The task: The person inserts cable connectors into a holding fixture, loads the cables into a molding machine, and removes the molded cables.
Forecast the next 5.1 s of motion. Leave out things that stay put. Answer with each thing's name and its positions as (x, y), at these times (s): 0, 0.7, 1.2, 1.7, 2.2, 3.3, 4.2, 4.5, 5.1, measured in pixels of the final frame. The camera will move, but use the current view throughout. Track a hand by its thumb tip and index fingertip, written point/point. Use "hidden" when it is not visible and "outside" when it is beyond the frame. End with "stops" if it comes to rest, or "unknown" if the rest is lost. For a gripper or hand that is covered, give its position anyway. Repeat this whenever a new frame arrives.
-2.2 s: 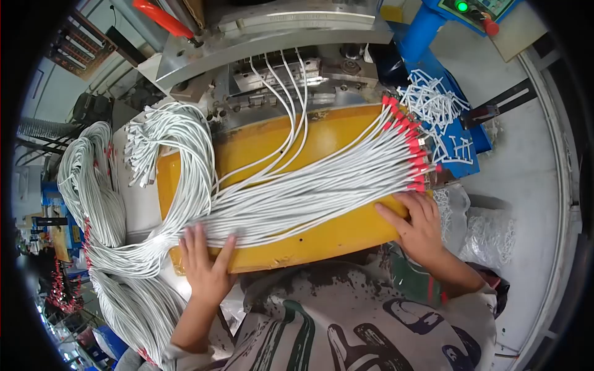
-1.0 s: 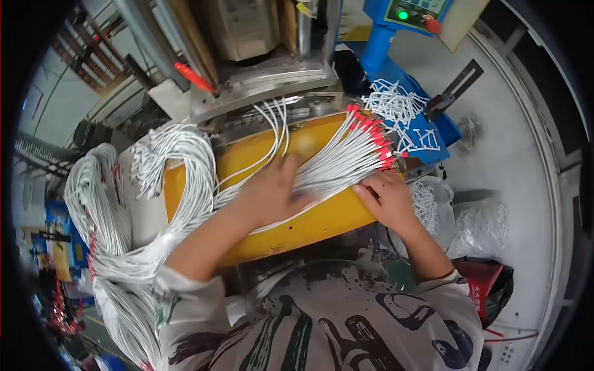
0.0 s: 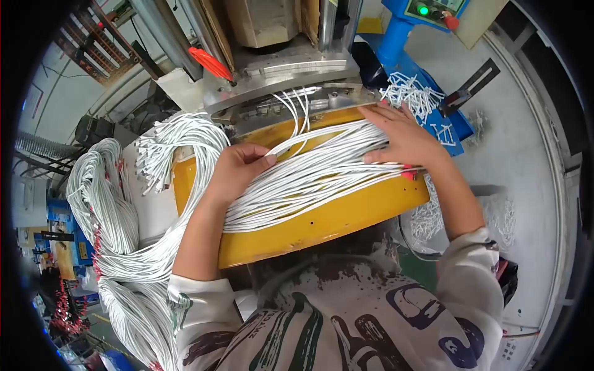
metal fixture bar: hidden hidden hidden (341, 126) (289, 104) (314, 111) (354, 143) stops
bunch of four white cables: (301, 122) (301, 122) (301, 122) (301, 122) (301, 122) (301, 122) (290, 135) stops
bunch of four white cables: (302, 138) (301, 169) (322, 223) (315, 196) (321, 201) (324, 197) (332, 200) stops
pile of white plastic scraps: (411, 96) (411, 96) (411, 96) (411, 96) (411, 96) (411, 96) (413, 96) (453, 164) hidden
left hand: (271, 159)/(272, 157) (263, 166)/(267, 173) (340, 159)/(344, 157) (308, 139)/(309, 135) (318, 142)/(321, 140) (297, 129)/(309, 134) (290, 118)/(294, 117) stops
right hand: (366, 147)/(365, 117) (356, 139)/(341, 143) (330, 137)/(315, 133) (354, 128)/(356, 115) (323, 121)/(316, 106) (331, 132)/(330, 117) (408, 103)/(418, 87) (448, 177)/(458, 163) (450, 158)/(449, 152)

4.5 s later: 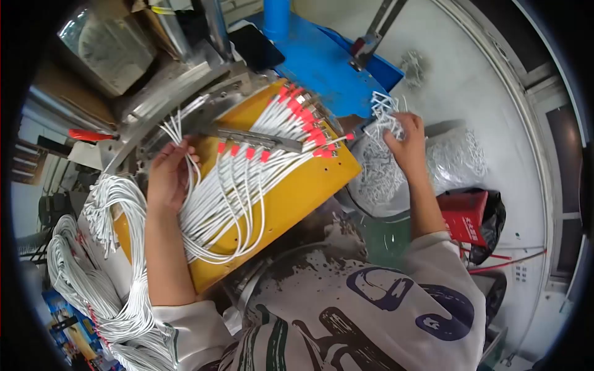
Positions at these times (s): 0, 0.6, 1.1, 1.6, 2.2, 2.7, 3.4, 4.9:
metal fixture bar: (257, 140) (257, 140) (257, 140) (257, 140) (257, 140) (198, 90) hidden hidden
bunch of four white cables: (187, 158) (188, 158) (183, 139) (194, 176) (129, 199) hidden hidden hidden
bunch of four white cables: (243, 209) (243, 209) (243, 209) (243, 209) (243, 209) (215, 122) (197, 148) (180, 149)
white plastic molding runner: hidden hidden hidden (175, 125) (173, 137) stops
left hand: (183, 144)/(189, 139) (181, 145)/(187, 140) (164, 114)/(170, 107) (187, 171)/(196, 161) (123, 208)/(129, 204) (224, 135)/(219, 141) (167, 103)/(153, 113) (199, 274)/(168, 262)
right hand: (382, 135)/(389, 116) (371, 116)/(369, 109) (185, 68)/(186, 62) (189, 100)/(202, 96) (200, 95)/(202, 91) (219, 77)/(221, 73) (164, 91)/(163, 79) (320, 196)/(294, 176)

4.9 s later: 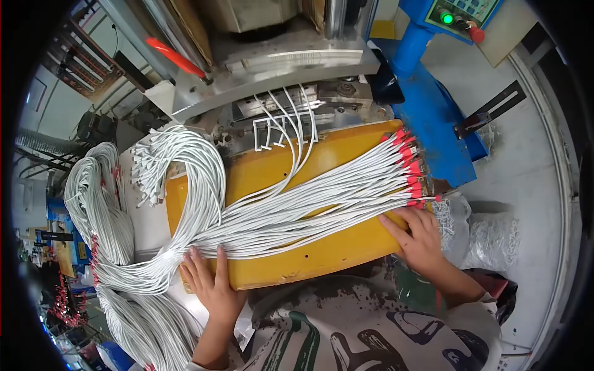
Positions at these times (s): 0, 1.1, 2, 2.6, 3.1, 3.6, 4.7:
metal fixture bar: hidden hidden hidden hidden hidden (351, 149) (306, 126)
bunch of four white cables: hidden hidden (313, 164) (302, 196) (315, 262) (310, 231) (316, 237)
white plastic molding runner: (284, 129) (284, 128) (435, 111) (429, 111) stops
left hand: (246, 271)/(220, 248) (286, 215)/(274, 209) (263, 183)/(265, 182) (261, 205)/(263, 201) (335, 204)/(343, 203) (301, 167)/(306, 163) (312, 172)/(318, 173)
right hand: (395, 243)/(385, 219) (316, 124)/(322, 121) (395, 151)/(389, 134) (345, 184)/(346, 180) (345, 161)/(334, 145) (362, 165)/(367, 159) (328, 158)/(326, 127)

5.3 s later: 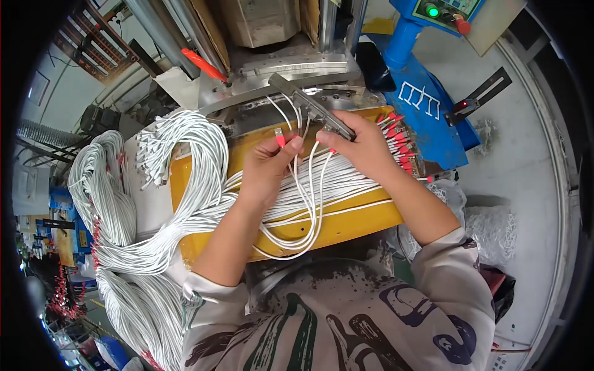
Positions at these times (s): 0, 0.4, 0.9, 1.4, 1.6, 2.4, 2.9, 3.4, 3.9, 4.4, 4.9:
metal fixture bar: (312, 106) (300, 120) (303, 116) (336, 136) (335, 133) (352, 149) (352, 149) (336, 121) hidden hidden hidden
bunch of four white cables: (297, 121) (297, 121) (297, 121) (297, 121) (294, 131) (280, 135) (214, 142) hidden hidden hidden hidden
bunch of four white cables: (315, 206) (312, 207) (312, 202) (324, 212) (324, 209) (327, 210) (327, 210) (341, 175) (290, 133) (297, 132) (296, 123)
white plastic molding runner: hidden hidden hidden hidden hidden (285, 93) (280, 115) (432, 123) stops
left hand: (295, 135)/(302, 140) (295, 138)/(304, 143) (281, 125)/(297, 131) (272, 116)/(280, 115) (298, 88)/(305, 92) (294, 134)/(301, 130) (200, 140)/(208, 143) (348, 188)/(345, 181) (303, 90)/(295, 100) (286, 85)/(263, 85) (284, 234)/(283, 208)
right hand: (321, 135)/(320, 118) (318, 144)/(322, 124) (319, 140)/(323, 121) (349, 149)/(353, 129) (334, 138)/(338, 130) (308, 76)/(315, 77) (289, 115)/(289, 108) (368, 130)/(369, 124) (298, 51)/(302, 42) (290, 67)/(293, 56) (340, 201)/(336, 185)

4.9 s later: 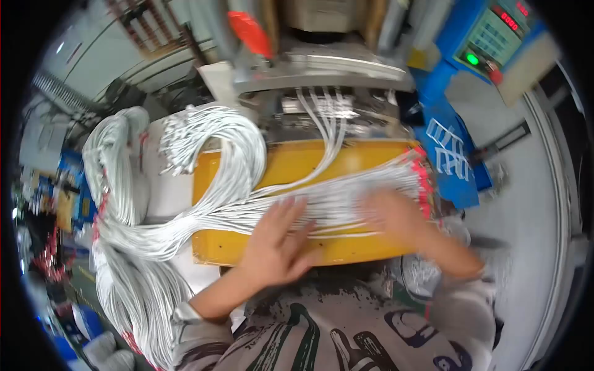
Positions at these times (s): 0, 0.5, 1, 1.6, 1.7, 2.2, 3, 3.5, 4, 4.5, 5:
metal fixture bar: hidden hidden hidden hidden hidden hidden hidden hidden (369, 151) (337, 119) (343, 132)
bunch of four white cables: hidden hidden hidden hidden hidden (341, 160) (321, 180) (339, 242) (332, 216) (332, 223) (338, 226)
left hand: (307, 245)/(312, 221) (254, 261)/(252, 227) (258, 259)/(254, 227) (301, 204)/(300, 184) (302, 196)/(299, 189) (297, 180)/(296, 178) (268, 173)/(268, 182) (361, 190)/(364, 193) (336, 163)/(337, 164) (345, 170)/(348, 173) (350, 165)/(349, 179)
right hand: (361, 223)/(359, 208) (396, 248)/(388, 225) (395, 248)/(390, 226) (392, 201)/(398, 206) (352, 201)/(358, 173) (384, 205)/(395, 185) (373, 172)/(363, 170) (370, 170)/(359, 160) (371, 162)/(379, 156) (361, 144)/(354, 130) (358, 159)/(362, 133)

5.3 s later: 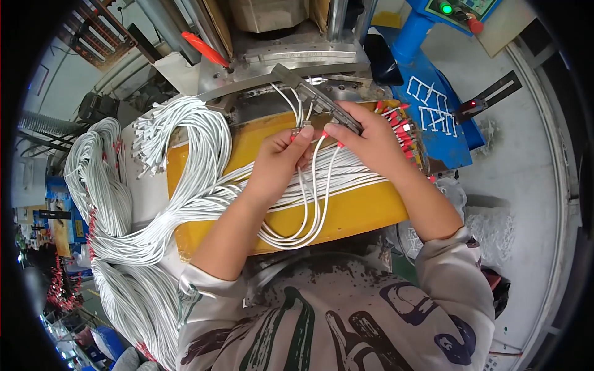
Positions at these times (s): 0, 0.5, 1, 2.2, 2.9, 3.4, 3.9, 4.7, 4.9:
metal fixture bar: (317, 98) (316, 107) (337, 128) (351, 142) (351, 139) (351, 139) (341, 118) hidden hidden
bunch of four white cables: (302, 111) (302, 111) (302, 111) (285, 130) (295, 124) (237, 134) hidden hidden hidden
bunch of four white cables: (316, 199) (316, 202) (326, 202) (325, 203) (326, 201) (326, 201) (344, 175) (294, 128) (298, 116)
white plastic molding runner: hidden hidden hidden hidden (285, 74) (283, 103) (414, 108) hidden hidden
left hand: (308, 127)/(315, 144) (292, 117)/(304, 127) (276, 108)/(281, 106) (283, 120)/(292, 114) (295, 108)/(304, 106) (198, 128)/(205, 132) (353, 184)/(350, 176) (293, 69)/(268, 67) (288, 72)/(263, 71)
right hand: (330, 129)/(329, 108) (326, 138)/(327, 118) (345, 152)/(349, 130) (337, 113)/(343, 112) (323, 57)/(325, 60) (295, 106)/(296, 98) (375, 132)/(379, 124) (288, 54)/(290, 43) (297, 52)/(302, 43)

